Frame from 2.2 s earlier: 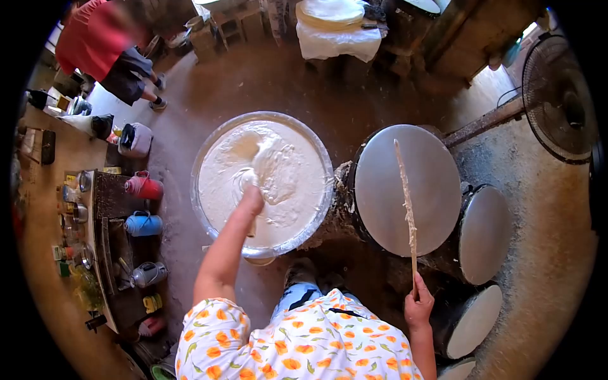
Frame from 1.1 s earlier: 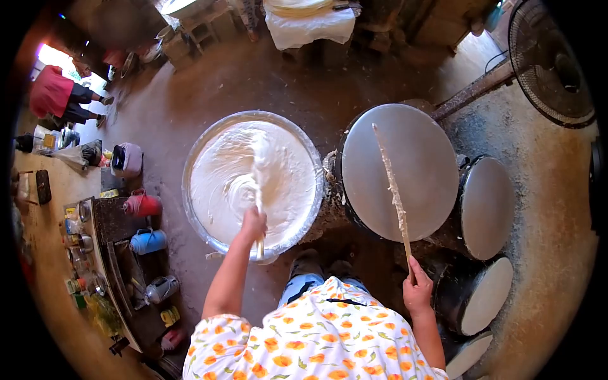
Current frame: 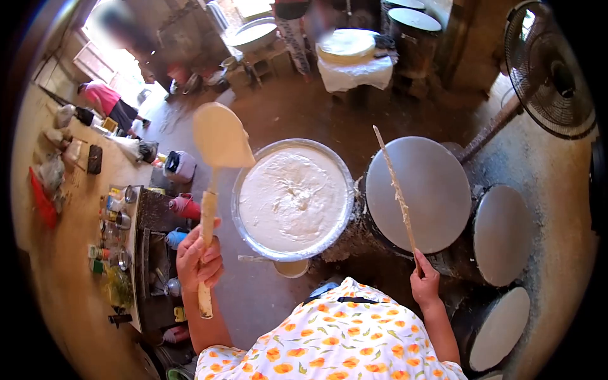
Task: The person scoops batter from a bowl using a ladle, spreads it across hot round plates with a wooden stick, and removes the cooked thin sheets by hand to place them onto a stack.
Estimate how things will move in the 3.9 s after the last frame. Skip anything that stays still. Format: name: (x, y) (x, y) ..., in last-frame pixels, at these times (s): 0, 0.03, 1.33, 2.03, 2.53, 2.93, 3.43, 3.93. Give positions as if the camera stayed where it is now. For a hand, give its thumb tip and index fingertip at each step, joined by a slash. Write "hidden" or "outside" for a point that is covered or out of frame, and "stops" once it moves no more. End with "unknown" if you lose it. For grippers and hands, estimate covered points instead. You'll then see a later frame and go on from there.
metal ladle with wooden handle: (210, 198) (203, 196) (437, 209) (459, 149) (412, 174) (396, 167) (389, 167) (371, 153)
flat wooden spreading stick: (400, 199) (399, 198) (454, 252) (451, 247) (449, 206) (445, 201) (456, 205) (441, 207)
left hand: (201, 237)/(218, 221) (194, 238)/(211, 221) (426, 217)/(433, 202) (446, 172)/(452, 157) (398, 189)/(405, 189) (384, 183)/(392, 184) (373, 183)/(380, 181) (357, 172)/(367, 173)
right hand: (416, 270)/(417, 251) (416, 270)/(417, 251) (432, 314)/(444, 295) (426, 310)/(439, 295) (439, 250)/(447, 230) (427, 251)/(437, 232) (439, 260)/(448, 241) (438, 256)/(443, 234)

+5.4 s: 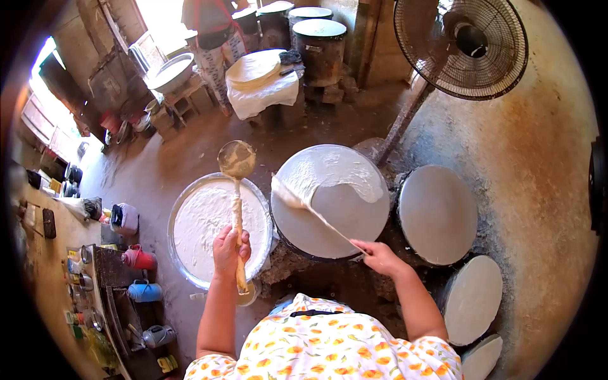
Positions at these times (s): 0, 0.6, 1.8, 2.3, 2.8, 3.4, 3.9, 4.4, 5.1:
metal ladle with wooden handle: (237, 209) (244, 223) (239, 240) (210, 250) (229, 246) (245, 233) (234, 238) (255, 236) (261, 244)
flat wooden spreading stick: (320, 218) (330, 200) (310, 251) (306, 257) (332, 263) (367, 247) (385, 214) (356, 219) (340, 221)
left hand: (234, 229)/(240, 228) (244, 244)/(250, 241) (233, 259)/(240, 258) (206, 267)/(212, 273) (223, 264)/(229, 272) (236, 254)/(245, 257) (228, 262)/(235, 265) (247, 259)/(254, 263) (254, 264)/(259, 271)
right hand: (368, 257)/(354, 240) (374, 241)/(360, 224) (336, 300)/(330, 286) (321, 309)/(312, 293) (340, 318)/(338, 304) (379, 300)/(373, 287) (387, 266)/(391, 247) (365, 277)/(364, 256) (351, 277)/(349, 256)

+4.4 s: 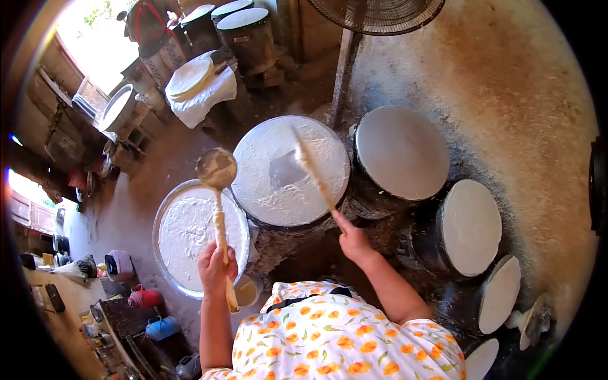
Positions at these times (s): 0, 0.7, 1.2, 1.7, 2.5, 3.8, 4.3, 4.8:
metal ladle with wooden handle: (219, 221) (227, 227) (229, 212) (248, 238) (175, 289) (112, 284) (163, 298) (181, 260)
flat wooden spreading stick: (316, 178) (301, 185) (291, 198) (291, 229) (311, 213) (287, 213) (264, 227) (266, 241)
left hand: (219, 246)/(226, 248) (227, 249)/(234, 255) (231, 230)/(236, 230) (252, 248)/(257, 251) (178, 306)/(180, 297) (122, 309)/(124, 292) (169, 311)/(170, 311) (188, 278)/(190, 282)
right hand: (346, 233)/(337, 212) (332, 236)/(322, 216) (340, 233)/(325, 215) (321, 268)/(308, 248) (318, 242)/(314, 219) (330, 267)/(320, 248) (316, 275)/(302, 259) (327, 291)/(309, 280)

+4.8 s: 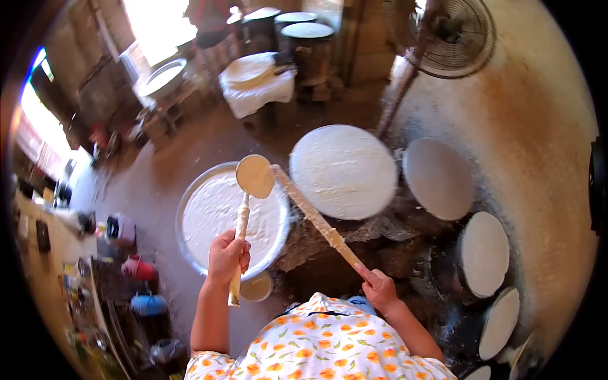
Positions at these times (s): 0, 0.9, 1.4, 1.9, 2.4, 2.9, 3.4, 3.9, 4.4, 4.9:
metal ladle with wooden handle: (242, 220) (456, 180) (471, 131) (446, 145) (437, 143) (433, 121) (425, 128) (420, 135) (428, 141) (431, 152)
flat wooden spreading stick: (322, 225) (469, 220) (470, 205) (468, 189) (439, 174) (440, 167) (435, 173) (441, 183) (449, 170) (440, 192)
left hand: (243, 241)/(244, 245) (448, 183)/(454, 177) (466, 140)/(468, 135) (440, 152)/(442, 155) (433, 152)/(435, 153) (426, 129)/(431, 131) (419, 139)/(422, 141) (415, 148)/(417, 152) (425, 155)/(428, 160) (429, 166)/(431, 170)
right hand: (368, 282)/(358, 266) (458, 270)/(467, 253) (454, 265)/(462, 250) (459, 226)/(466, 212) (443, 210)/(445, 192) (444, 211)/(444, 195) (449, 218)/(447, 201) (463, 225)/(460, 209) (463, 210)/(459, 195) (461, 223)/(456, 208)

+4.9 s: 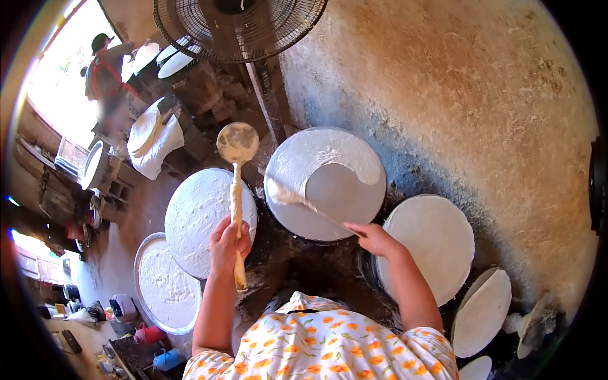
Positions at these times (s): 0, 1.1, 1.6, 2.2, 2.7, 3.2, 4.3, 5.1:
metal ladle with wooden handle: (236, 198) (156, 247) (164, 250) (203, 245) (211, 236) (217, 234) (224, 239) (255, 245)
flat wooden spreading stick: (316, 210) (326, 254) (336, 252) (358, 232) (367, 207) (345, 199) (306, 219) (307, 234)
left hand: (234, 221)/(241, 224) (182, 250)/(188, 256) (190, 253)/(195, 260) (215, 251)/(224, 252) (213, 249)/(220, 255) (216, 247)/(224, 250) (234, 250)/(238, 258) (262, 248)/(265, 253)
right hand: (363, 236)/(348, 221) (327, 315)/(327, 297) (333, 314)/(334, 295) (354, 290)/(356, 273) (361, 246)/(364, 229) (350, 257)/(353, 234) (323, 266)/(319, 245) (319, 290)/(318, 268)

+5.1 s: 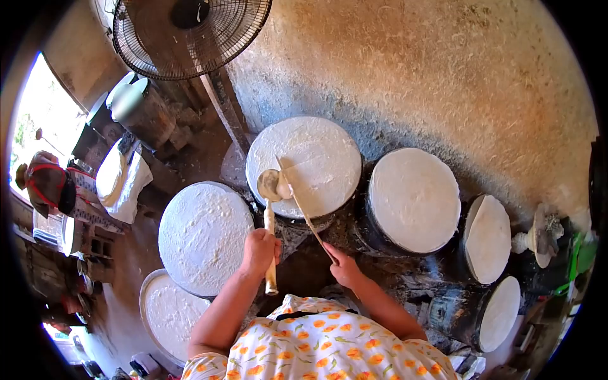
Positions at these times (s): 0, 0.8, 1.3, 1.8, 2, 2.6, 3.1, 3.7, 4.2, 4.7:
metal ladle with wooden handle: (269, 223) (116, 284) (202, 326) (244, 342) (244, 342) hidden hidden hidden hidden hidden
flat wooden spreading stick: (304, 214) (319, 218) (317, 243) (453, 281) (453, 295) (448, 291) (496, 256) (488, 264) (470, 373) outside
thin round cooked sheet: (414, 199) (414, 199) (414, 199) (414, 199) (414, 199) (422, 198) (428, 215) (443, 231) (490, 359) outside
left hand: (270, 236)/(274, 239) (130, 321)/(134, 299) (204, 318)/(206, 321) (316, 291)/(316, 284) (378, 273)/(380, 266) (418, 228)/(420, 219) (423, 245)/(424, 244) (443, 252)/(445, 248) (483, 372)/(485, 370) outside
right hand: (335, 263)/(326, 242) (348, 252)/(339, 232) (342, 302)/(338, 280) (437, 325)/(449, 305) (441, 335)/(450, 313) (429, 346)/(438, 330) (484, 286)/(493, 270) (473, 303)/(480, 286) outside outside

